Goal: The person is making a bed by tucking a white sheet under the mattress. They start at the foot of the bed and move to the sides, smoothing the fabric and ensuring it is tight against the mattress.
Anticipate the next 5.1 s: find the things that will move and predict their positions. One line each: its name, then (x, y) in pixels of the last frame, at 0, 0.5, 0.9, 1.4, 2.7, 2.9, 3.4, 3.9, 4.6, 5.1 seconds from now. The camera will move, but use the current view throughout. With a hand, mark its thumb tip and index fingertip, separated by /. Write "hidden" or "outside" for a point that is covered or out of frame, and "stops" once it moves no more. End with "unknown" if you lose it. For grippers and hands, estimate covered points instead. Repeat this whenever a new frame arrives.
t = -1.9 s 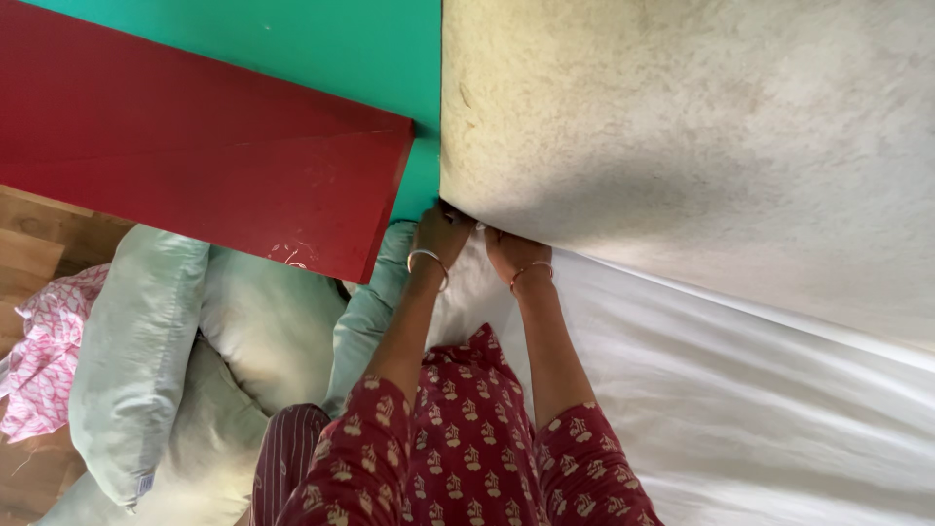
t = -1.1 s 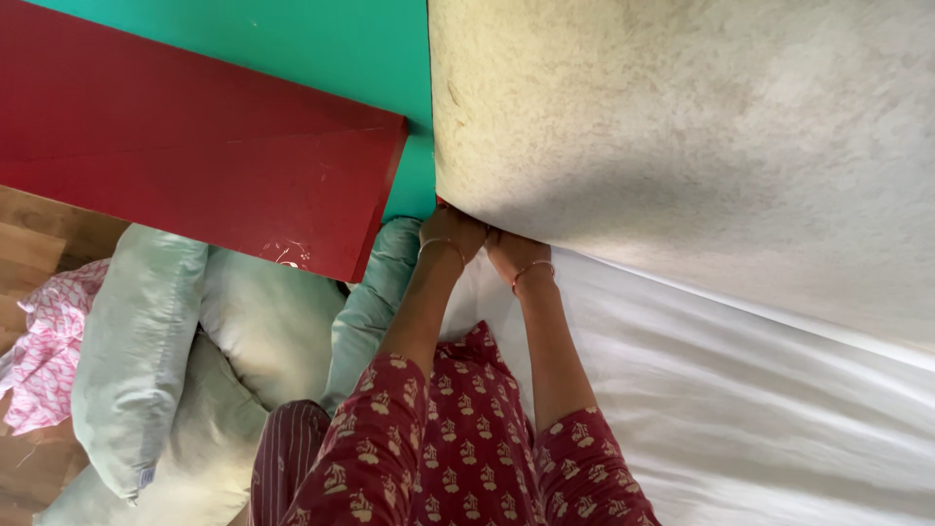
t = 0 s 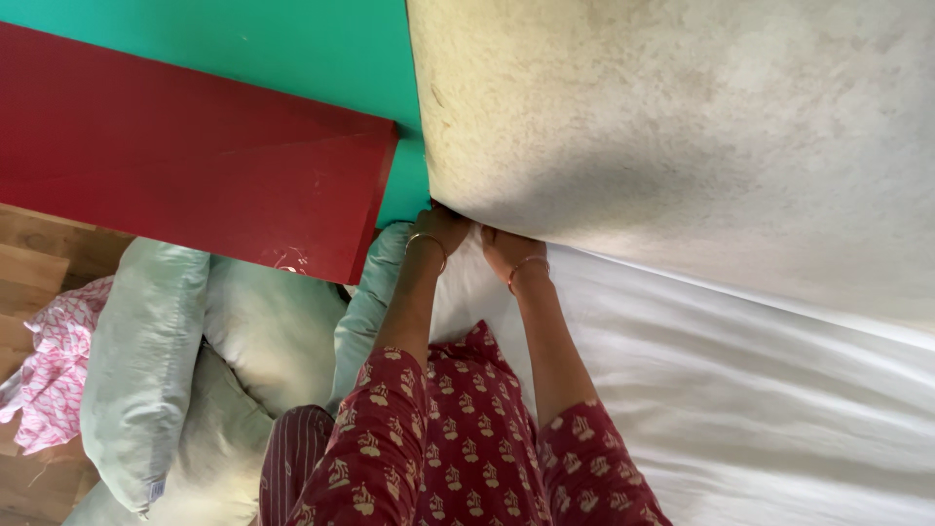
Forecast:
white bed sheet: (687, 386) (694, 386) (699, 390) (686, 380) (687, 383) (691, 384) (693, 384) (694, 389) (693, 389) (704, 411)
left hand: (470, 212)/(454, 204) (477, 210)/(459, 197) (472, 213)/(456, 201) (465, 236)/(444, 215) (481, 225)/(471, 227) (481, 223)/(468, 228) (484, 222)/(473, 232) (483, 226)/(476, 226) (441, 219)/(443, 215) (543, 289)/(555, 261)
right hand: (486, 229)/(493, 229) (487, 232)/(493, 231) (477, 235)/(488, 220) (464, 239)/(479, 226) (487, 228)/(492, 235) (488, 234)/(491, 231) (493, 238)/(495, 238) (509, 255)/(512, 227) (525, 262)/(536, 237) (577, 274)/(586, 251)

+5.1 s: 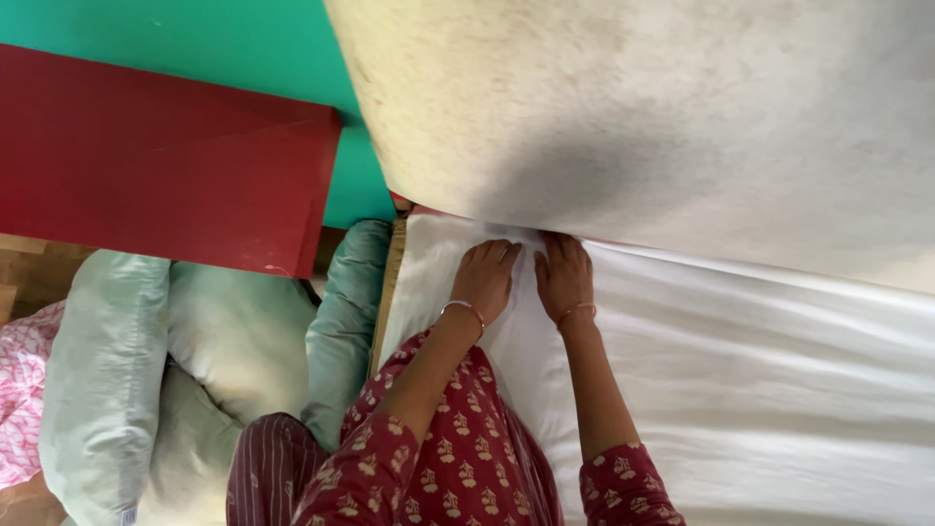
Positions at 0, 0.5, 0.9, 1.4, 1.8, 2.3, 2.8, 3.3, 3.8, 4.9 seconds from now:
white bed sheet: (669, 380) (701, 393) (701, 387) (705, 386) (720, 388) (724, 391) (720, 391) (717, 391) (712, 391) (694, 384)
left hand: (507, 275)/(518, 246) (551, 279)/(560, 246) (565, 269)/(574, 240) (559, 262)/(558, 232) (552, 266)/(557, 233) (555, 258)/(558, 227) (555, 249)/(557, 224) (536, 257)/(538, 223) (531, 259)/(526, 220) (525, 257)/(510, 218)
right hand: (540, 257)/(548, 233) (626, 261)/(633, 254) (640, 266)/(651, 257) (618, 259)/(627, 246) (624, 248)/(626, 244) (617, 263)/(628, 247) (608, 258)/(625, 239) (608, 271)/(613, 237) (590, 268)/(586, 237) (539, 262)/(533, 229)

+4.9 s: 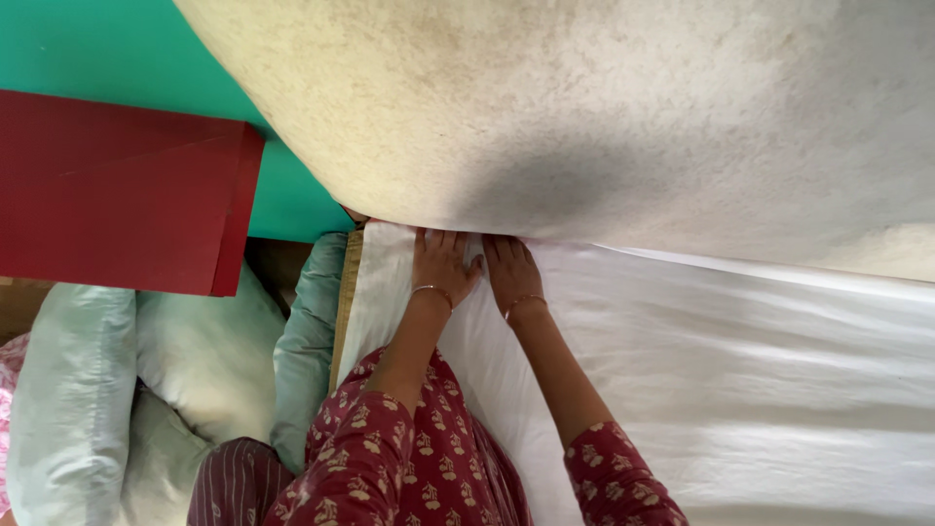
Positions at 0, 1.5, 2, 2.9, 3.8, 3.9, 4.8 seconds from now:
white bed sheet: (654, 377) (625, 367) (611, 362) (611, 355) (613, 360) (612, 360) (626, 367)
left hand: (482, 257)/(466, 218) (378, 230)/(370, 214) (369, 220)/(363, 218) (354, 223)/(348, 216) (407, 243)/(398, 216) (405, 243)/(406, 224) (450, 251)/(455, 223)
right hand: (499, 261)/(491, 228) (447, 255)/(438, 218) (424, 255)/(420, 225) (414, 239)/(434, 223) (415, 245)/(425, 222) (415, 245)/(425, 230) (465, 246)/(489, 226)

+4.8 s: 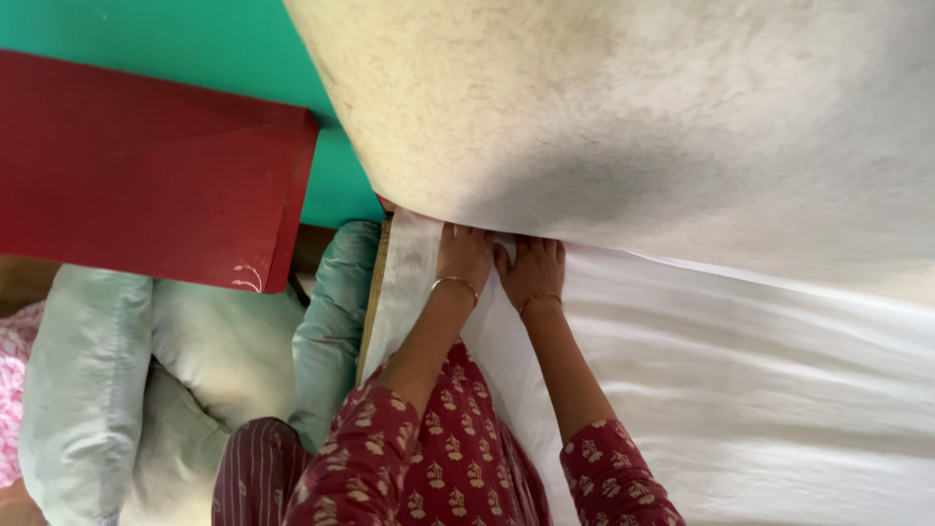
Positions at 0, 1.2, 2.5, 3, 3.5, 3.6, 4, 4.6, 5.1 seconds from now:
white bed sheet: (660, 383) (671, 394) (744, 386) (736, 381) (728, 384) (725, 383) (725, 384) (727, 384) (745, 403)
left hand: (481, 254)/(487, 225) (482, 255)/(495, 223) (477, 256)/(488, 222) (475, 259)/(494, 225) (479, 253)/(493, 223) (480, 251)/(493, 225) (476, 248)/(498, 222) (587, 263)/(601, 251) (594, 277)/(609, 251)
right hand: (498, 249)/(522, 230) (539, 254)/(565, 240) (626, 276)/(640, 252) stops

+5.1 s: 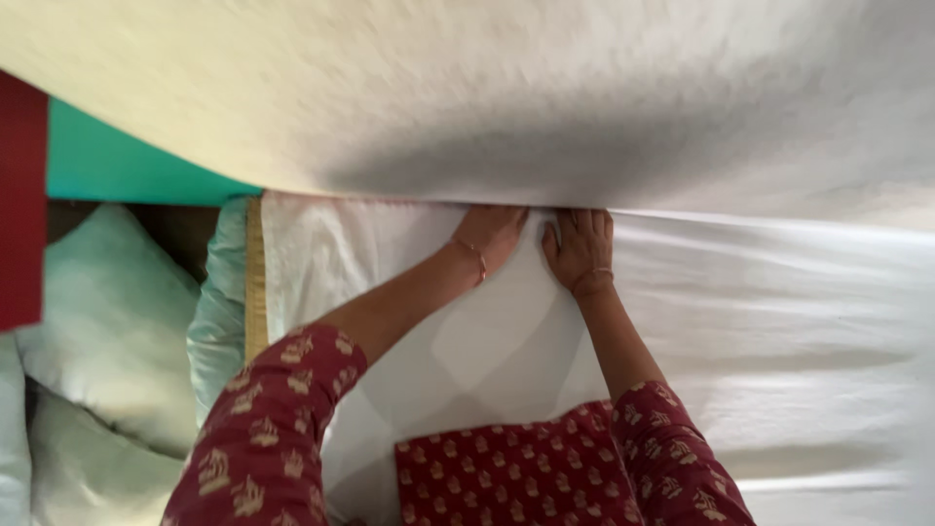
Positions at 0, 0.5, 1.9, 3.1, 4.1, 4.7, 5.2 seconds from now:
white bed sheet: (665, 351) (671, 349) (643, 343) (641, 350) (616, 348) (597, 348) (595, 353)
left hand: (506, 234)/(522, 204) (506, 239)/(519, 207) (502, 233)/(519, 201) (472, 240)/(465, 194) (417, 227)/(410, 187) (356, 214)/(342, 182) (358, 217)/(344, 181)
right hand: (547, 227)/(558, 205) (543, 223)/(557, 202) (544, 220)/(545, 198) (510, 230)/(505, 192) (472, 232)/(460, 187) (466, 223)/(461, 184) (466, 222)/(459, 189)

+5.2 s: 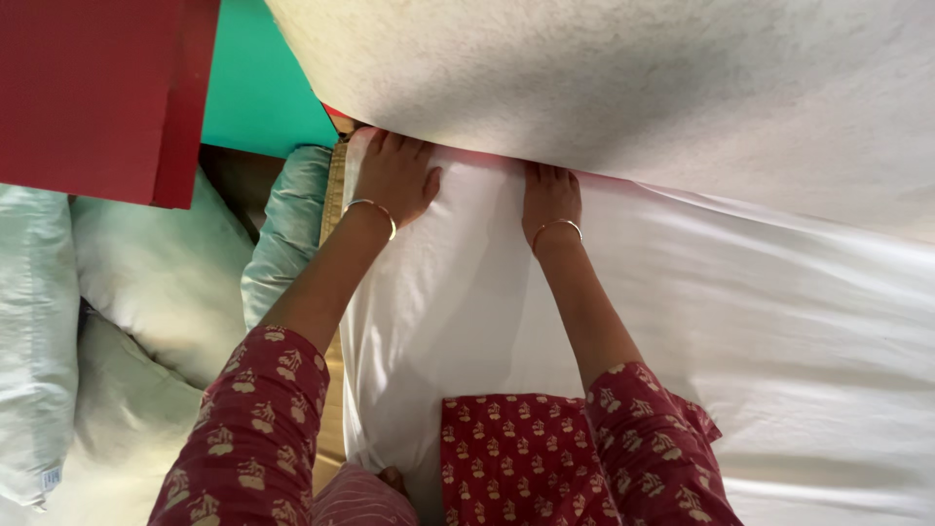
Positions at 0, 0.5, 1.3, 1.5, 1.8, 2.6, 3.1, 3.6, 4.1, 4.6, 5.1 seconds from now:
white bed sheet: (652, 333) (666, 343) (671, 335) stops
left hand: (436, 174)/(427, 137) (462, 190)/(479, 151) (611, 232)/(638, 214) (638, 220)/(662, 192) (656, 220)/(677, 204) (664, 229)/(690, 197) (662, 212)/(688, 188) (655, 223)/(671, 188) (656, 219)/(676, 186) (659, 222)/(669, 188) (653, 221)/(678, 188)
right hand: (535, 193)/(531, 160) (557, 208)/(553, 167) (713, 206)/(720, 194) (706, 204)/(722, 191) (710, 212)/(718, 204) (749, 212)/(762, 207) (714, 210)/(733, 192) (706, 215)/(725, 196) (708, 211)/(728, 193) (710, 215)/(725, 197) (709, 213)/(721, 194)

